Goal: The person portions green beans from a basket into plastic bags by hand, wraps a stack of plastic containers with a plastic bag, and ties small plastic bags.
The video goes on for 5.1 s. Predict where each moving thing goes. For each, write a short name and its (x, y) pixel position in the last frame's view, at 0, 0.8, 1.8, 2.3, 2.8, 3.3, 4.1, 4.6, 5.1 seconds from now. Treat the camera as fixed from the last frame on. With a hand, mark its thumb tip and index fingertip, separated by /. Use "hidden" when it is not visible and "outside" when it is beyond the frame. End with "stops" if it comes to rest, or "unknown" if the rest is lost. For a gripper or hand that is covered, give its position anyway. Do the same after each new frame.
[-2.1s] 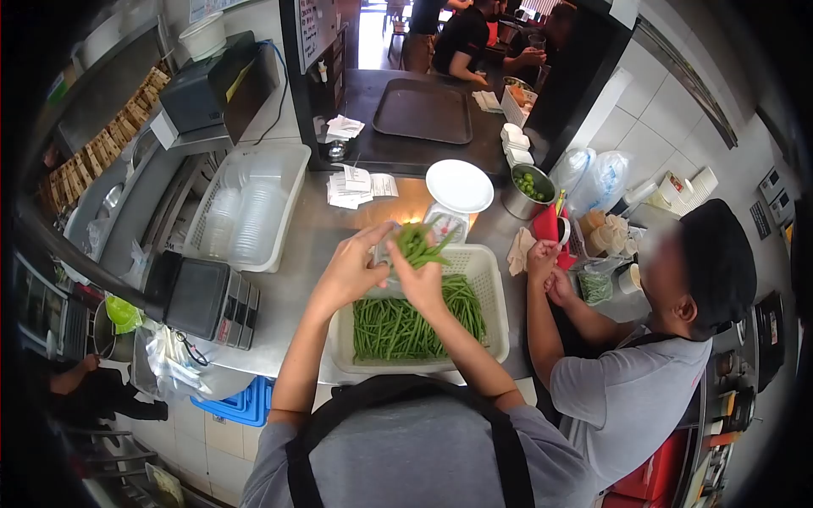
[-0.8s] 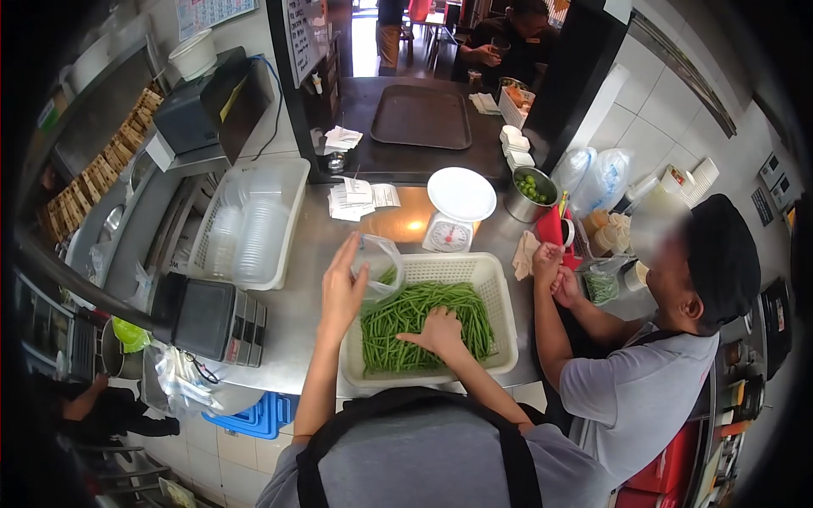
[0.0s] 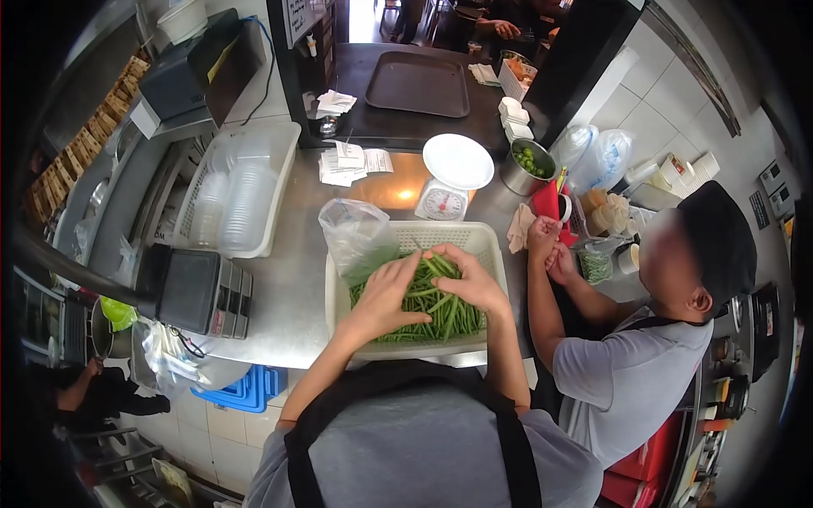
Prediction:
clear plastic bag: (357, 239) (357, 239) (357, 239) (357, 239) (357, 239) (357, 239) (378, 260) (414, 250) (361, 245)
handful of green beans: (436, 268) (436, 272) (428, 277) (444, 283) (449, 267) (460, 264) (388, 226) hidden hidden
left hand: (426, 311)/(418, 252) (419, 272)/(418, 271) (426, 284)/(424, 284) (420, 280)/(423, 279) (389, 249)/(419, 248) (388, 237)/(377, 211) (381, 265)/(384, 207) (387, 272)/(401, 211) (344, 244)/(329, 210)
right hand: (435, 283)/(428, 259) (447, 251)/(425, 254) (424, 268)/(412, 268) (453, 252)/(443, 265) (460, 240)/(450, 242) (474, 240)/(468, 242) (379, 235)/(382, 221) (385, 262)/(388, 260) (432, 274)/(424, 255)

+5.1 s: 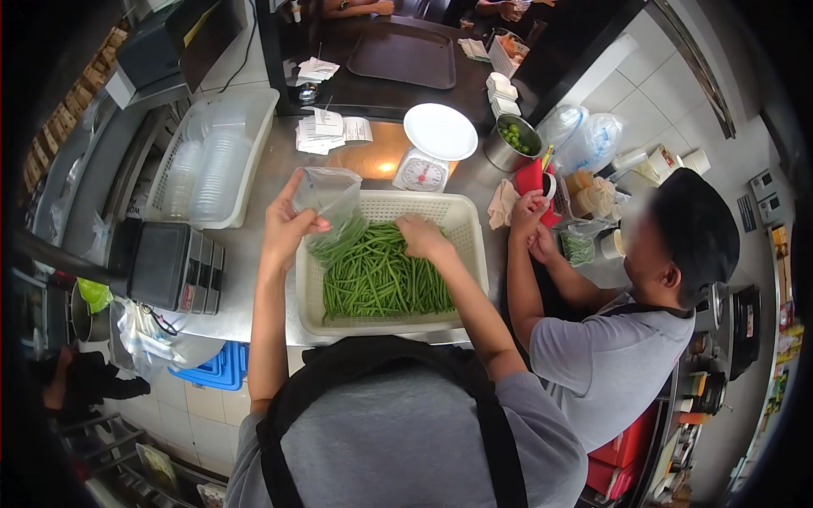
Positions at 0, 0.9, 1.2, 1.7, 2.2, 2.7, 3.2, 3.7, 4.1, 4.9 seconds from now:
clear plastic bag: (332, 212) (292, 213) stops
handful of green beans: hidden (407, 242) (399, 258) (393, 252) (406, 232) (417, 228) (403, 226) (400, 228) (400, 229) (428, 232)
left hand: (315, 212)/(302, 177) (352, 225)/(357, 203) (373, 244)/(378, 232) (375, 221)/(369, 218) (392, 249)/(395, 231) (366, 231)/(386, 229) (364, 235)/(386, 226) (365, 229)/(385, 224) (357, 227)/(389, 218) (310, 196)/(294, 174)
right hand: (409, 247)/(401, 226) (402, 263)/(391, 244) (394, 277)/(383, 254) (387, 273)/(382, 266) (394, 227)/(387, 221) (426, 197)/(424, 205) (389, 214)/(401, 201) (378, 224)/(394, 198) (379, 219)/(386, 215) (428, 211)/(424, 218)

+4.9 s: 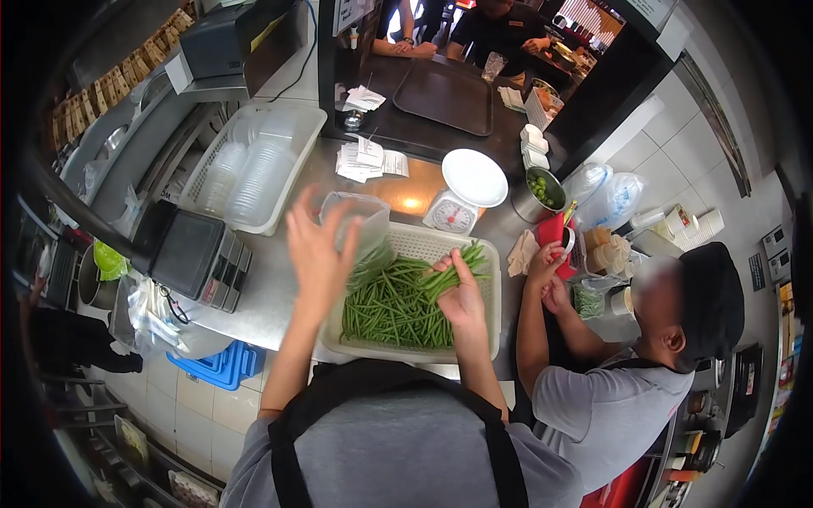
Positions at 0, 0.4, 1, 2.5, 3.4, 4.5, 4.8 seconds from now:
clear plastic bag: (361, 236) (385, 241) (404, 279) (504, 191) (482, 179) (387, 230) (387, 230)
handful of green beans: (455, 271) (460, 244) hidden hidden hidden hidden hidden
handful of green beans: hidden hidden hidden hidden hidden (468, 261) (399, 257)
left hand: (357, 221)/(345, 198) (364, 247)/(372, 205) (388, 304)/(411, 242) (475, 188)/(510, 164) (467, 208)/(477, 192) (378, 236)/(354, 200) (409, 249)/(421, 265)
right hand: (457, 251)/(453, 257) (462, 224)/(457, 223) (391, 281)/(396, 271) (479, 330)/(476, 323) (409, 327)/(401, 293) (465, 279)/(455, 281) (407, 281)/(404, 290)

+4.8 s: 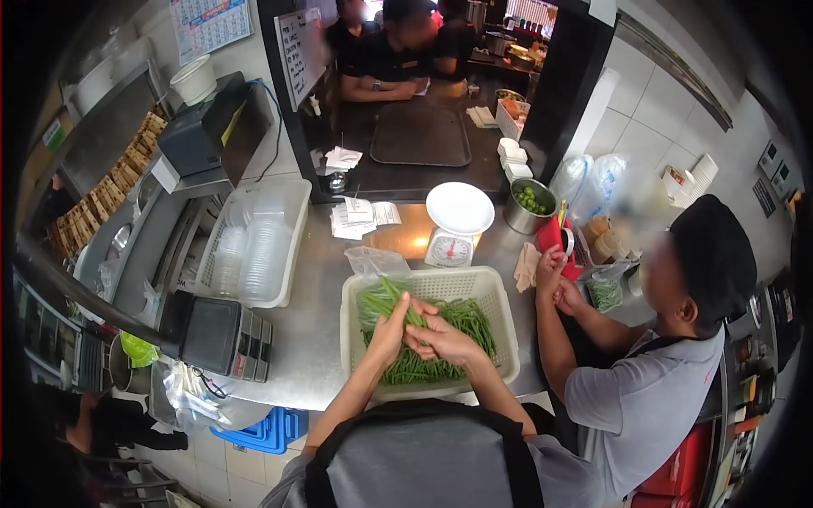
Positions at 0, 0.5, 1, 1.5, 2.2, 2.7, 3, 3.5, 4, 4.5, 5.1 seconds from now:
clear plastic bag: (379, 279) (379, 279) (379, 279) (379, 279) (379, 279) (379, 279) (379, 279) (382, 288) (391, 303) (418, 308) (431, 279)
handful of green beans: (398, 305) (407, 306) (425, 312) (422, 298) (414, 306) (414, 313) (439, 313) (445, 294) (385, 307) hidden hidden
left hand: (405, 295)/(421, 306) (410, 315)/(407, 307) (428, 337)/(425, 309) (386, 307)/(411, 301) (385, 306)/(403, 302) (390, 312)/(404, 307) (383, 287)/(372, 265) (371, 278)/(377, 257) (382, 322)/(393, 279) (392, 316)/(417, 270) (404, 279)/(437, 241)
right hand: (409, 325)/(408, 334) (427, 316)/(416, 318) (428, 304)/(413, 311) (415, 288)/(406, 294) (394, 299)/(390, 292) (393, 310)/(392, 303) (436, 300)/(431, 297) (448, 277)/(443, 274) (389, 316)/(392, 310) (452, 267)/(446, 261) (441, 281)/(448, 246)

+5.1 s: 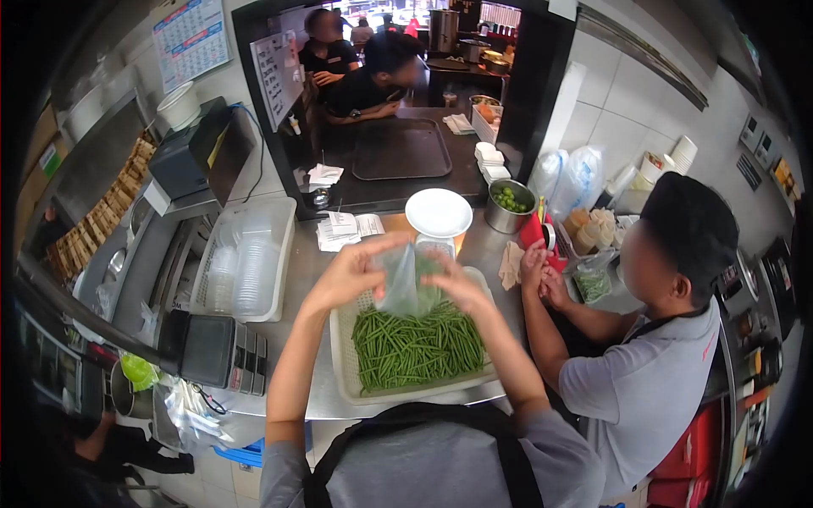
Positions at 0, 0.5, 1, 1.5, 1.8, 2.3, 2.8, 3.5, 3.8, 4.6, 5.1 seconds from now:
clear plastic bag: (409, 279) (433, 212) (434, 218) (441, 215) (441, 214) (436, 221) (435, 228) (444, 218) (443, 216) (436, 225) (436, 225)
beige cloth: (511, 264) (511, 264) (511, 264) (511, 264) (511, 264) (511, 264) (511, 264) (511, 264) (511, 264) (508, 258) (489, 265)
left hand: (381, 279)/(408, 240) (406, 220)/(411, 196) (403, 231)/(409, 213) (412, 232)/(416, 205) (416, 242)/(420, 213) (409, 242)/(418, 217) (398, 235)/(406, 230) (415, 228)/(422, 200) (416, 238)/(428, 212) (411, 264)/(421, 256) (450, 301)/(457, 292)
right hand: (421, 281)/(426, 248) (443, 203)/(447, 189) (451, 187)/(458, 179) (429, 230)/(428, 232) (430, 221)/(431, 222) (441, 232)/(445, 226) (447, 298)/(449, 294) (433, 230)/(432, 225) (427, 217)/(427, 216) (491, 269)/(493, 264) (484, 266)/(493, 263)

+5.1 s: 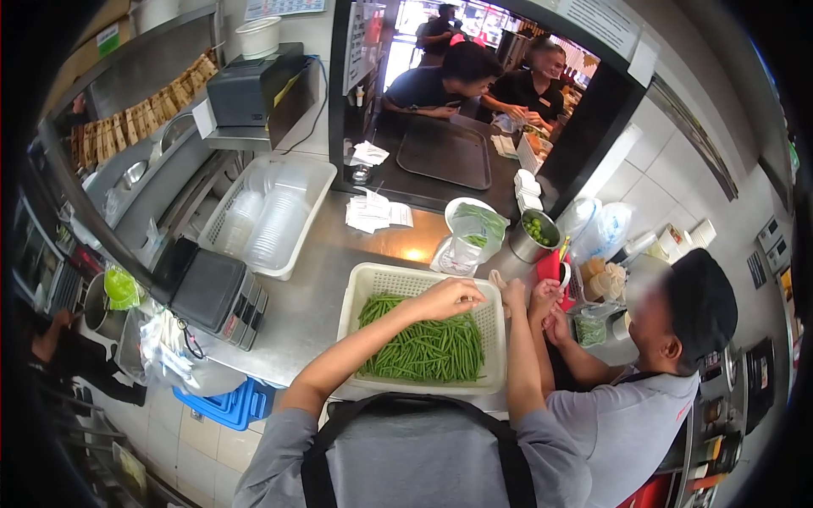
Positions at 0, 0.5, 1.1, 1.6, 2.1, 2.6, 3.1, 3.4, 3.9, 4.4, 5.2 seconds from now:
beige cloth: (500, 286) (487, 275) (301, 300) stops
bundle of plastic bags: (170, 349) (170, 349) (170, 349) (170, 349) (170, 349) (170, 349) (164, 346) (163, 345) (173, 346) (177, 350) (188, 352)
left hand: (476, 307)/(483, 301) (466, 288)/(469, 269) (186, 323)/(188, 320) (130, 281)/(121, 271) (89, 337)/(91, 331) (106, 281)/(105, 281) (173, 349)/(162, 352) (165, 367)/(169, 361) (185, 379)/(178, 362) (175, 368)/(189, 367) (167, 345)/(165, 341)
right hand: (498, 285)/(507, 285) (478, 284)/(477, 273) (328, 309)/(326, 297) (277, 305)/(276, 295) (265, 315)/(261, 309) (274, 332)/(268, 325) (239, 320)/(236, 317) (176, 318)/(174, 302) (179, 314)/(178, 300) (179, 314)/(177, 301) (185, 308)/(184, 297)

